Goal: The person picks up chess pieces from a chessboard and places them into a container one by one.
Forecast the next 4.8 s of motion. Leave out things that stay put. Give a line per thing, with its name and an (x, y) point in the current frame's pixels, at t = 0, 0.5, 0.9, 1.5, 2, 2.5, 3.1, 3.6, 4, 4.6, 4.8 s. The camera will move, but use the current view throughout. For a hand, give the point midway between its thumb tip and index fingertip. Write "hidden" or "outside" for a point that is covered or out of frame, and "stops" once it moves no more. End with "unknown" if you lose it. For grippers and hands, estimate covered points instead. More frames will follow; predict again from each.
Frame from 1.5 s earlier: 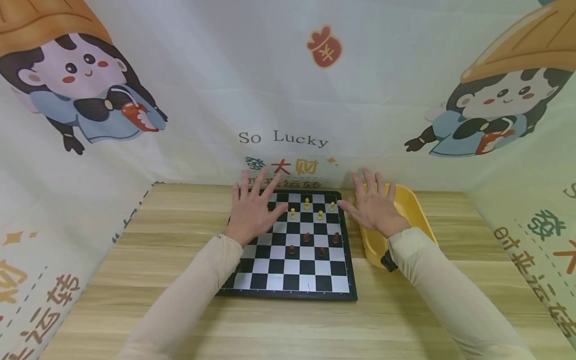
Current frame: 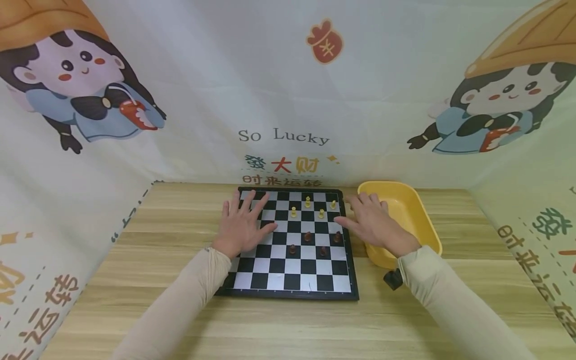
dark brown chess pawn: (338, 238) (338, 238) (338, 237) (339, 237) (339, 236) (337, 232) (335, 227) (337, 220) (346, 209) (363, 200) (369, 195)
left hand: (267, 207) (265, 215) (263, 218) stops
right hand: (330, 207) (329, 228) (329, 232) (329, 233) (326, 234) (325, 232) (325, 227) (328, 223) (336, 214) (354, 200) (359, 195)

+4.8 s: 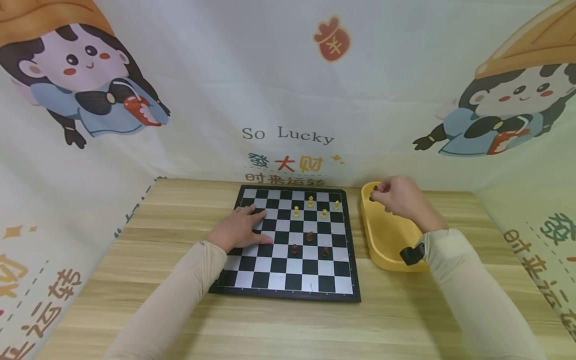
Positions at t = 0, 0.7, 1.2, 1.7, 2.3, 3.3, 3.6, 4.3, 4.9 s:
dark brown chess pawn: (373, 196) (383, 189) (381, 197) (378, 203) (379, 207) stops
right hand: (363, 196) (369, 190) (368, 196) (367, 201) (366, 205) (367, 206) (369, 201) (357, 193) (340, 200)

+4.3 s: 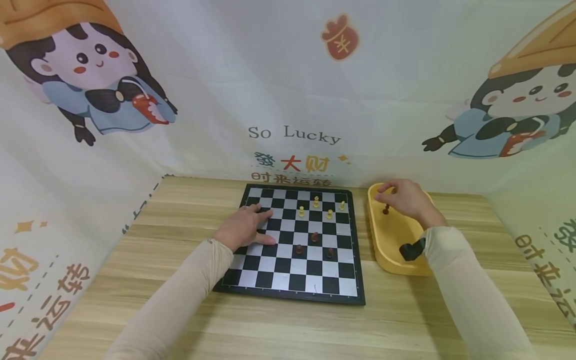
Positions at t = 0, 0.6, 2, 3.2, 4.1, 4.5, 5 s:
dark brown chess pawn: (330, 253) (330, 253) (330, 253) (330, 253) (329, 250) (329, 244) (340, 236)
right hand: (364, 194) (346, 201) (321, 228) (316, 252) (316, 249) (315, 245) (324, 238)

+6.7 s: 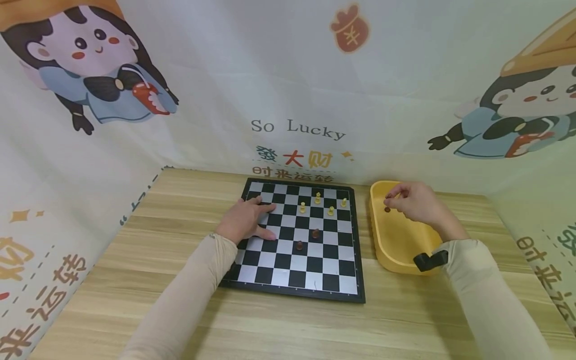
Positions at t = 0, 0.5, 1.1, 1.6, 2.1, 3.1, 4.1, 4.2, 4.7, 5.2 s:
dark brown chess pawn: (392, 196) (399, 186) (400, 191) (397, 201) (395, 204) stops
right hand: (372, 201) (377, 190) (380, 193) (378, 199) (380, 203) (377, 193) (346, 189) (343, 189) (329, 196) (314, 211)

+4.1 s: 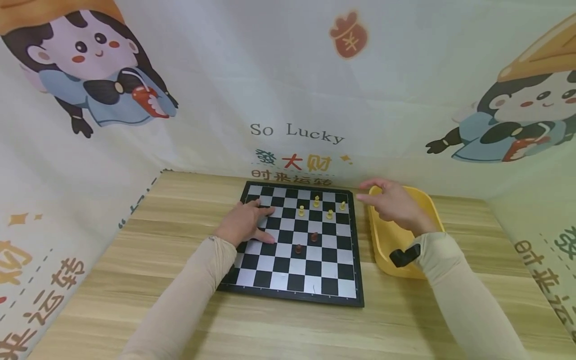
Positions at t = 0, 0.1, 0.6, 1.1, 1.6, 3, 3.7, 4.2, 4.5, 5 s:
dark brown chess pawn: (314, 238) (314, 238) (314, 238) (314, 238) (314, 238) (314, 238) (314, 236) (314, 234) (315, 230) (325, 223)
right hand: (344, 192) (342, 192) (328, 199) (313, 214) (304, 225) (302, 235) (302, 235) (299, 234) (301, 231) (312, 225)

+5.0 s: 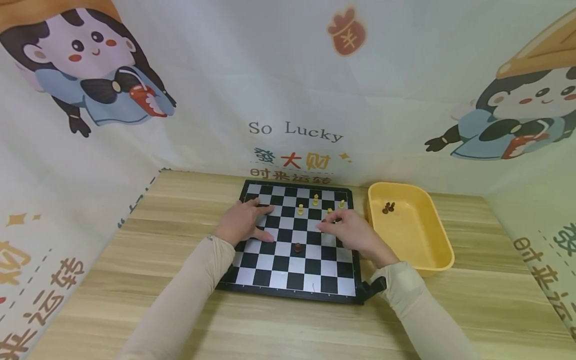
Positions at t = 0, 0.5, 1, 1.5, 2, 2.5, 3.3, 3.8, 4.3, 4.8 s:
dark brown chess pawn: (324, 221) (334, 216) (346, 210) (368, 205) (387, 195) (389, 191) (382, 214) (380, 225) stops
right hand: (311, 223) (321, 220) (333, 215) (349, 208) (365, 198) (367, 197) (363, 216) (363, 217) (366, 211) (359, 205)

